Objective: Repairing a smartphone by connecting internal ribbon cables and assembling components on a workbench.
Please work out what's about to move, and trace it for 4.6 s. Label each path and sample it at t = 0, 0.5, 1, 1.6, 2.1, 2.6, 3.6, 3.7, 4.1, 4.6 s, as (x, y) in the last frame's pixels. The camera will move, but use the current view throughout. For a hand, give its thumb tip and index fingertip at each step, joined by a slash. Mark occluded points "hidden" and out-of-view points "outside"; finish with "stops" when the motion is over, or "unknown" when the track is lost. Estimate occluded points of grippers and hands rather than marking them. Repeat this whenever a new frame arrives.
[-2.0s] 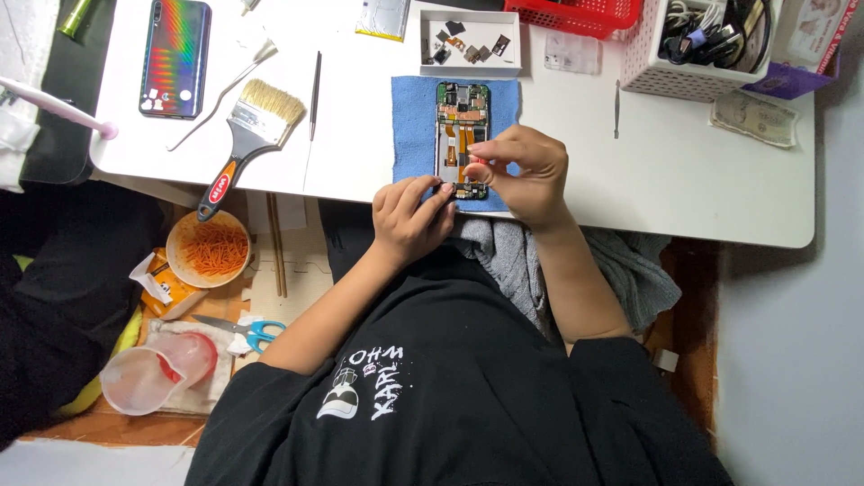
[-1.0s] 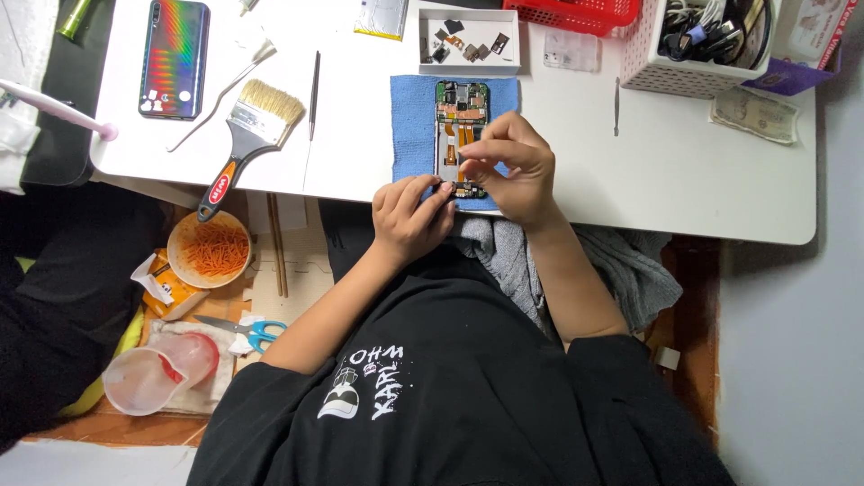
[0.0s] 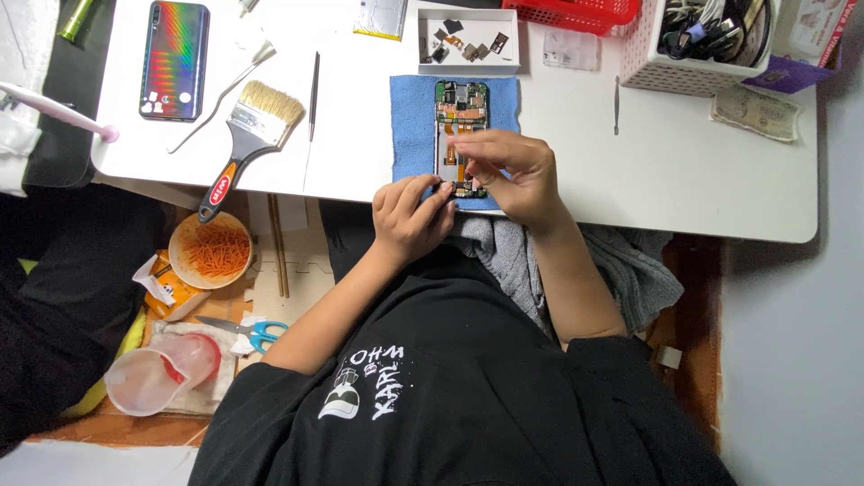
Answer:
red precision screwdriver: (473, 161) (476, 162) (494, 156) (611, 41) (674, 113) (683, 122) (676, 128) stops
right hand: (463, 163)/(453, 152) (461, 166)/(468, 153) (469, 154)/(487, 143) (618, 66)/(636, 86) (671, 105)/(676, 106) (650, 136)/(683, 123) (618, 171)/(717, 152) (597, 175)/(688, 152) (481, 59)/(483, 61) (463, 38)/(462, 48)

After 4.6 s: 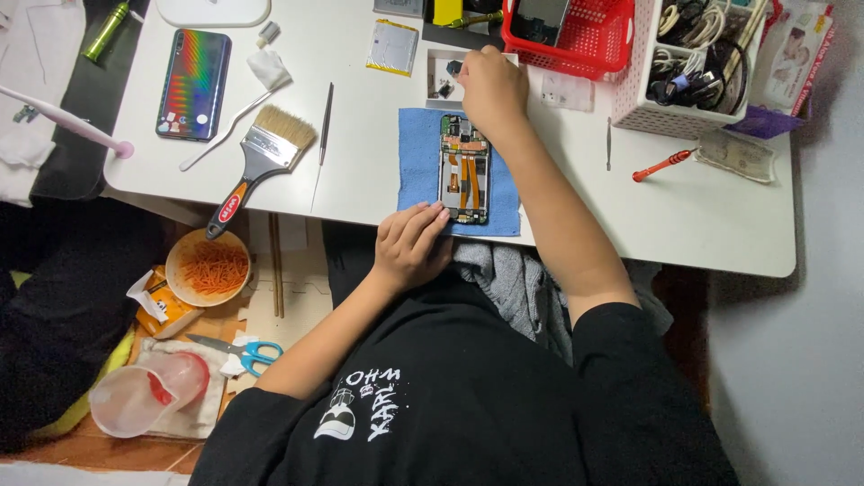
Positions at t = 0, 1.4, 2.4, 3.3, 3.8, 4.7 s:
small metal phone bracket: hidden (457, 91) (469, 140) stops
left hand: (449, 233)/(447, 214) (452, 98)/(463, 73) (432, 179)/(429, 154) (454, 191)/(442, 152) (464, 187)/(450, 149) (475, 177)/(445, 170)
right hand: (467, 75)/(466, 84) (464, 89)/(462, 75) (474, 134)/(473, 124) (474, 140)/(466, 129) (472, 140)/(464, 131) (477, 137)/(472, 130)

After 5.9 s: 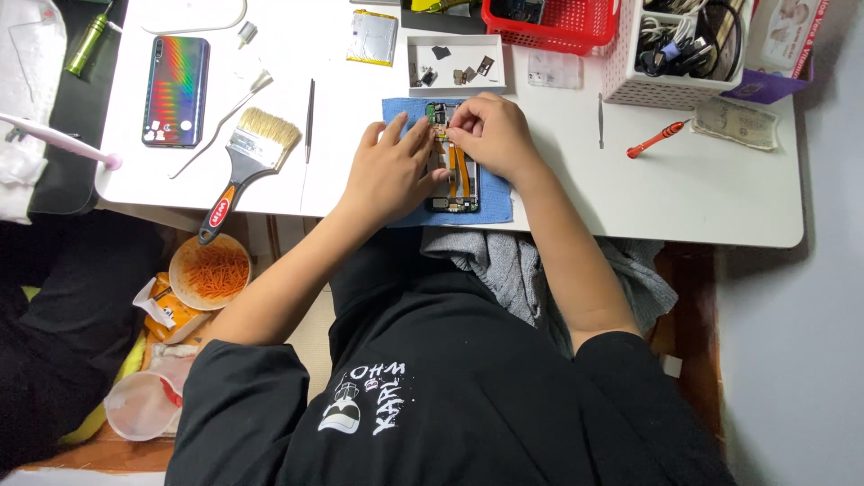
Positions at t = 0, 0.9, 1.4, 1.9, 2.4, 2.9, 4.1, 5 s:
left hand: (448, 171)/(433, 136) (437, 121)/(414, 129) (440, 124)/(414, 129) (440, 124)/(418, 125) (426, 111)/(399, 122) (431, 115)/(402, 130) stops

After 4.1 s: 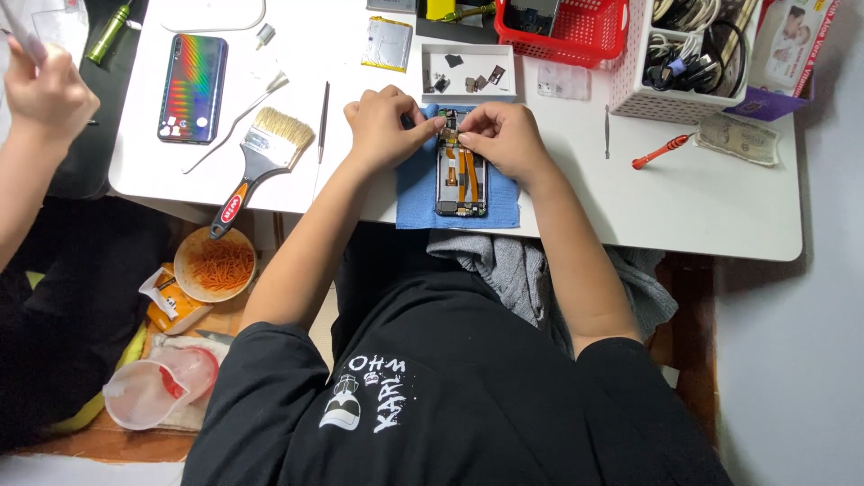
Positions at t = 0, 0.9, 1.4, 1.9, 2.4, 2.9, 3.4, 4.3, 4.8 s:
left hand: (443, 118)/(416, 133) (445, 124)/(416, 134) (449, 130)/(418, 136) (453, 133)/(421, 135) (447, 134)/(429, 126) (428, 147)/(432, 130) (447, 168)/(442, 134) (466, 162)/(443, 148) (448, 167)/(436, 145)

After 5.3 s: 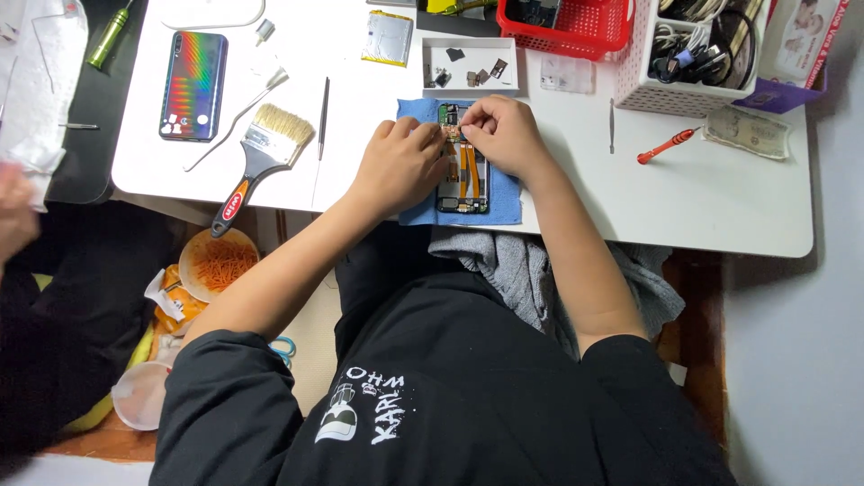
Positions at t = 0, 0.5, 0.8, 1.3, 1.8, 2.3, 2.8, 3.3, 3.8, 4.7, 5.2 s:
left hand: (447, 158)/(443, 137) (440, 163)/(437, 155) (451, 169)/(435, 146) (450, 164)/(432, 143) (450, 161)/(445, 136) (431, 147)/(431, 123) (428, 150)/(433, 133) (433, 153)/(440, 132) (446, 157)/(443, 139) (446, 161)/(443, 134) (450, 156)/(442, 152)

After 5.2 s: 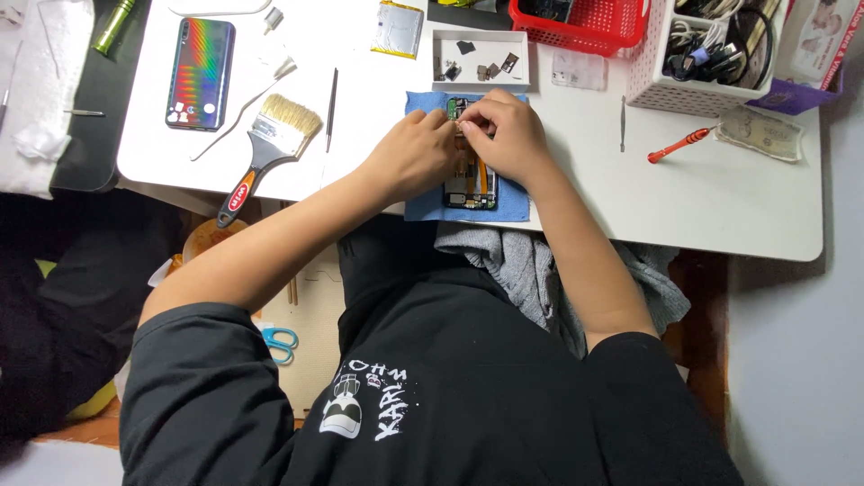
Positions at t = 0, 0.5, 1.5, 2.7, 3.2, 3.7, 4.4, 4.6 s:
left hand: (458, 151)/(449, 148) (446, 145)/(445, 141) (446, 146)/(445, 129) (464, 175)/(444, 132) stops
right hand: (465, 124)/(462, 125) (474, 117)/(464, 116) (466, 133)/(465, 148) (477, 136)/(454, 139) (468, 131)/(464, 144) (468, 134)/(469, 142) (478, 123)/(459, 130) (475, 131)/(456, 137)

